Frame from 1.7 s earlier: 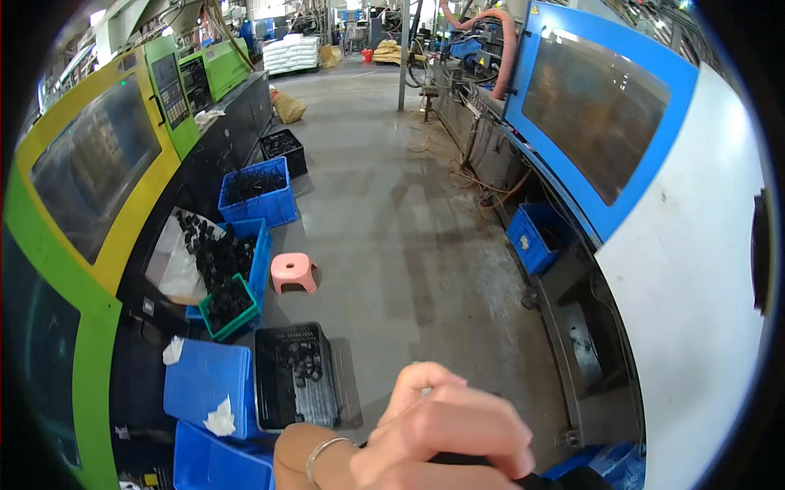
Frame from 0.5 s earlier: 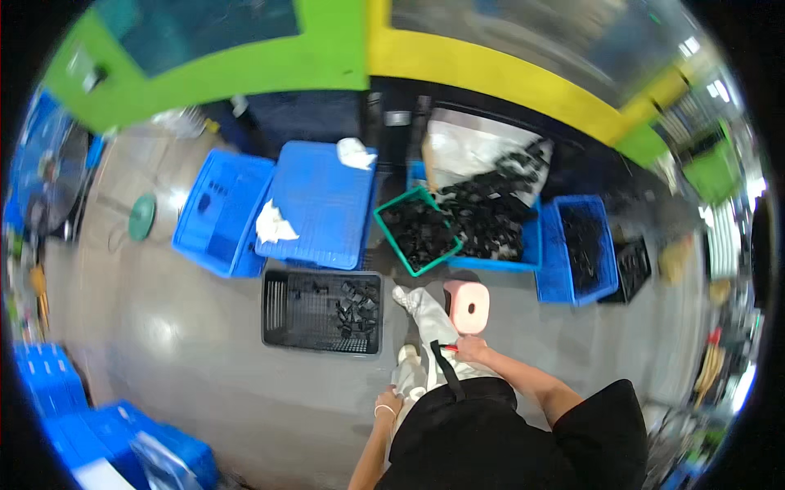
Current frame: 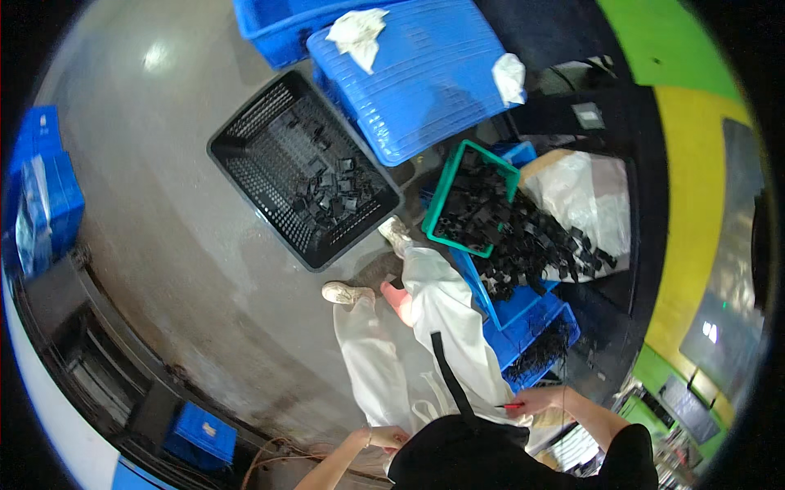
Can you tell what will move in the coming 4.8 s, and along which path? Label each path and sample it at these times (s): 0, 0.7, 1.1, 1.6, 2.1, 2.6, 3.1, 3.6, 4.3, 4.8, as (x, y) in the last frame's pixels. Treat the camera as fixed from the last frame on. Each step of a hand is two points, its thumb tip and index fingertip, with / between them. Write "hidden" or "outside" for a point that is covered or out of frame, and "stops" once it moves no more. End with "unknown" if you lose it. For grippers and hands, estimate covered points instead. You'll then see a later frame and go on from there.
red-handled trimming knife: (512, 405) (466, 291) (491, 266) (487, 209) (489, 204) (379, 256) (368, 270) (366, 272) stops
black molded plastic part: hidden hidden hidden hidden (479, 204) (345, 248) (340, 277) (343, 283) stops
left hand: (403, 448)/(409, 449) (364, 326)/(368, 315) (395, 454)/(380, 452) (359, 482)/(349, 484) (377, 355)/(374, 338) (352, 254)/(334, 243) (351, 277)/(338, 273) (345, 280)/(335, 281) (346, 280)/(340, 275) (349, 279)/(341, 275)
right hand: (504, 418)/(506, 419) (465, 303)/(464, 303) (482, 276)/(476, 273) (479, 217)/(490, 202) (472, 217)/(483, 197) (354, 240)/(348, 248) (354, 282)/(354, 274) (359, 280)/(352, 271) stops

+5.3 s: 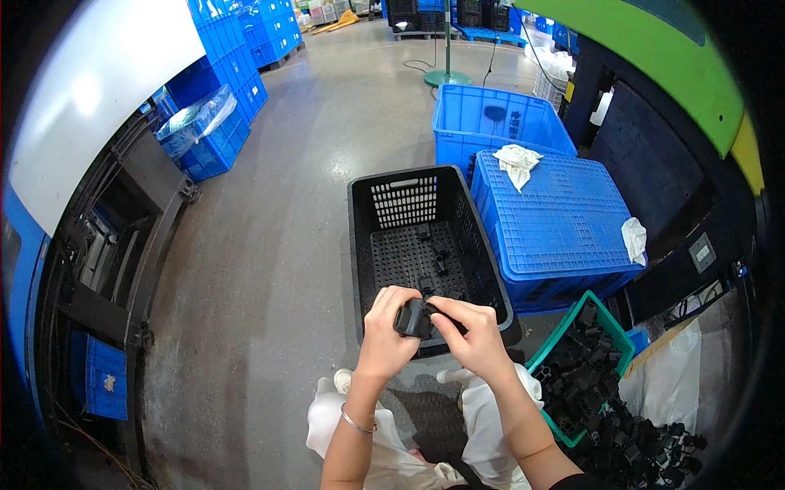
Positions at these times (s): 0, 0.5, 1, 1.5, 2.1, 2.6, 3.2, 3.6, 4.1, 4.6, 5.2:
red-handled trimming knife: (446, 318) (441, 313) (458, 306) (537, 326) (594, 339) (438, 288) (430, 314) (436, 317) (501, 306) (603, 356) hidden
black perforated crate: (423, 256) (423, 256) (423, 256) (423, 265) (415, 268) (409, 266) (409, 266) (409, 266) (409, 266) (418, 271) (417, 273)
black molded plastic part: (415, 318) (418, 319) (417, 301) hidden hidden hidden hidden hidden hidden hidden hidden
black molded plastic part: hidden hidden hidden hidden (576, 329) (409, 290) (408, 324) (415, 325) (403, 294) hidden hidden
black molded plastic part: hidden hidden hidden hidden hidden hidden hidden hidden hidden (571, 333) (590, 312)
left hand: (412, 322)/(413, 300) (418, 321)/(418, 300) (428, 309)/(403, 276) (424, 345)/(425, 324) (421, 350)/(419, 330) (424, 299)/(414, 281) (419, 328)/(412, 305) (425, 326)/(418, 307) (400, 304)/(392, 268) (430, 335)/(430, 317) (436, 350)/(435, 328)
right hand: (432, 318)/(429, 300) (434, 319)/(432, 298) (453, 307)/(448, 292) (561, 374)/(572, 357) (575, 340)/(583, 331) (437, 270)/(429, 287) (428, 318)/(420, 300) (433, 321)/(425, 302) (490, 315)/(497, 299) (567, 345)/(575, 329) (578, 326)/(588, 310)

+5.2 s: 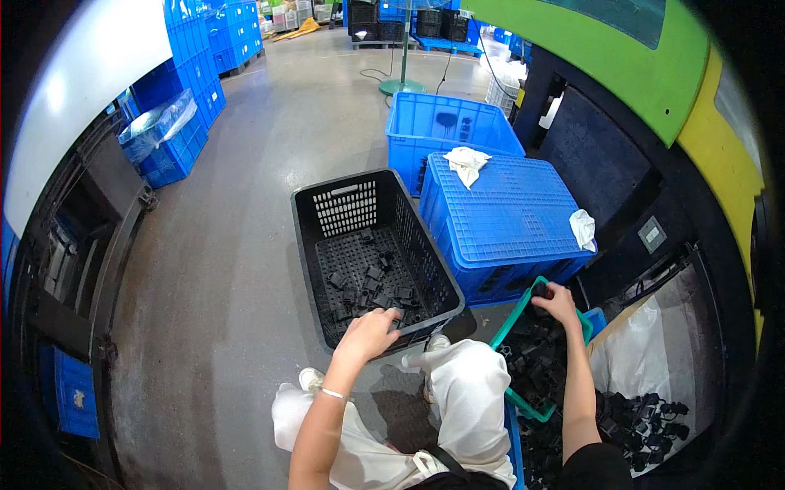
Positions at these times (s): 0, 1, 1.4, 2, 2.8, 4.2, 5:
red-handled trimming knife: hidden (429, 294) (421, 291) (407, 288) (411, 296) (403, 287) (410, 293)
black molded plastic part: (542, 293) (403, 290) (380, 291) (366, 286) (357, 287) (380, 306) (379, 312)
left hand: (397, 334)/(394, 314) (420, 319)/(391, 259) (406, 317)/(361, 247) (375, 301)/(353, 255) (361, 285)/(357, 269) (404, 319)/(380, 291) (392, 325)/(380, 301)
right hand: (532, 306)/(540, 292) (403, 294)/(405, 269) (375, 274)/(372, 270) (374, 303)/(378, 270) (385, 300)/(373, 293) (396, 296)/(383, 263) (407, 295)/(396, 279)

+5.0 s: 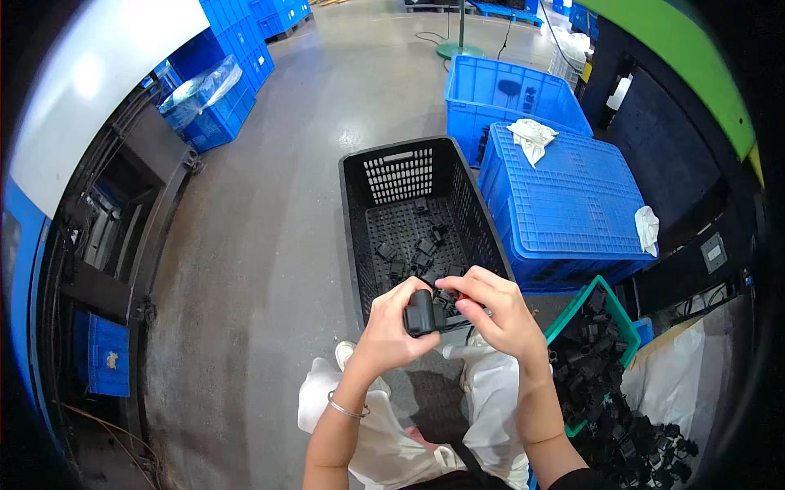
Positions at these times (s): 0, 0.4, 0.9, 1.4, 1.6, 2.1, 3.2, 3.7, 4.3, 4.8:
red-handled trimming knife: (461, 298) (457, 314) (460, 316) (461, 320) (462, 316) (466, 323) (583, 326) (598, 361) (600, 342) (500, 302)
black molded plastic part: (422, 312) (426, 320) (427, 322) (427, 326) (426, 322) (432, 329) (438, 293) (425, 295) hidden hidden
black molded plastic part: hidden hidden hidden hidden hidden hidden hidden hidden (577, 343) (471, 316)
left hand: (436, 328)/(425, 300) (433, 338)/(423, 307) (433, 337)/(423, 309) (438, 337)/(427, 308) (436, 335)/(424, 308) (442, 340)/(434, 310) (446, 286)/(448, 290) (420, 269)/(431, 274) (477, 293)/(483, 287) (457, 302)/(477, 278)
right hand: (457, 300)/(447, 280) (443, 323)/(439, 308) (445, 328)/(439, 313) (448, 330)/(442, 315) (444, 328)/(440, 314) (454, 333)/(447, 319) (580, 320)/(577, 321) (591, 362)/(600, 349) (577, 353)/(580, 337) (475, 328)/(471, 300)

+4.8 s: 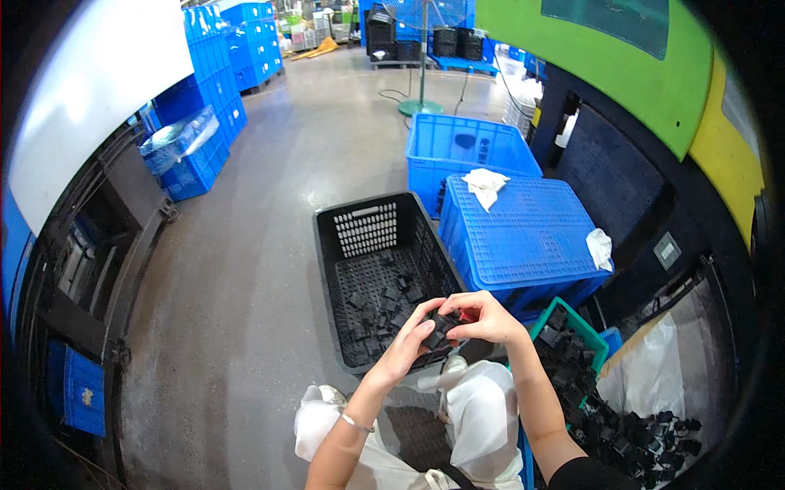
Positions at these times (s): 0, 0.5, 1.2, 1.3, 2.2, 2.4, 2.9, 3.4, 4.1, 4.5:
red-handled trimming knife: (464, 316) (408, 308) (423, 321) (425, 322) (425, 326) (428, 327) (432, 325) (435, 322) (473, 306) (540, 384)
black molded plastic part: (440, 330) (372, 315) (389, 325) (392, 327) (393, 331) (397, 330) (401, 332) (405, 328) (402, 317) hidden
left hand: (428, 316)/(442, 299) (395, 316)/(380, 296) (396, 325)/(389, 306) (397, 325)/(391, 306) (400, 328)/(392, 311) (403, 329)/(396, 312) (409, 327)/(401, 312) (412, 323)/(403, 311) (413, 321)/(400, 315) (399, 318)/(379, 284)
right hand: (445, 340)/(439, 318) (390, 315)/(391, 304) (408, 326)/(403, 316) (408, 327)/(403, 317) (404, 326)/(404, 319) (411, 331)/(409, 322) (414, 330)/(413, 321) (417, 328)/(415, 320) (472, 305)/(472, 308) (528, 392)/(536, 376)

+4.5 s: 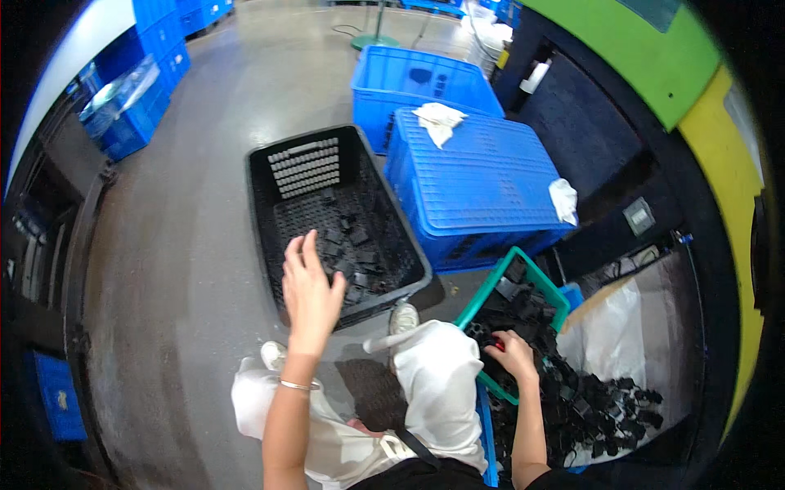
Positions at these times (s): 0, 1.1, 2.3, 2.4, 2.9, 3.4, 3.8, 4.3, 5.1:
red-handled trimming knife: (498, 344) (408, 282) (379, 296) (377, 296) (373, 300) (376, 298) (378, 302) stops
black molded plastic part: (482, 336) (373, 279) (345, 285) (343, 285) (342, 286) (342, 288) (345, 290) (352, 293) (351, 293)
left hand: (335, 276)/(309, 236) (377, 294)/(363, 247) (349, 294)/(342, 265) (348, 294)/(340, 266) (347, 294)/(339, 267) (350, 294)/(338, 269) (350, 296)/(341, 271) (357, 296)/(346, 272) (359, 297)/(347, 276)
right hand: (485, 352)/(494, 335) (377, 281)/(369, 259) (361, 305)/(368, 294) (360, 305)/(366, 293) (354, 310)/(366, 303) (355, 307)/(365, 299) (357, 313)/(367, 302) (365, 310)/(377, 305) (364, 312)/(374, 305)

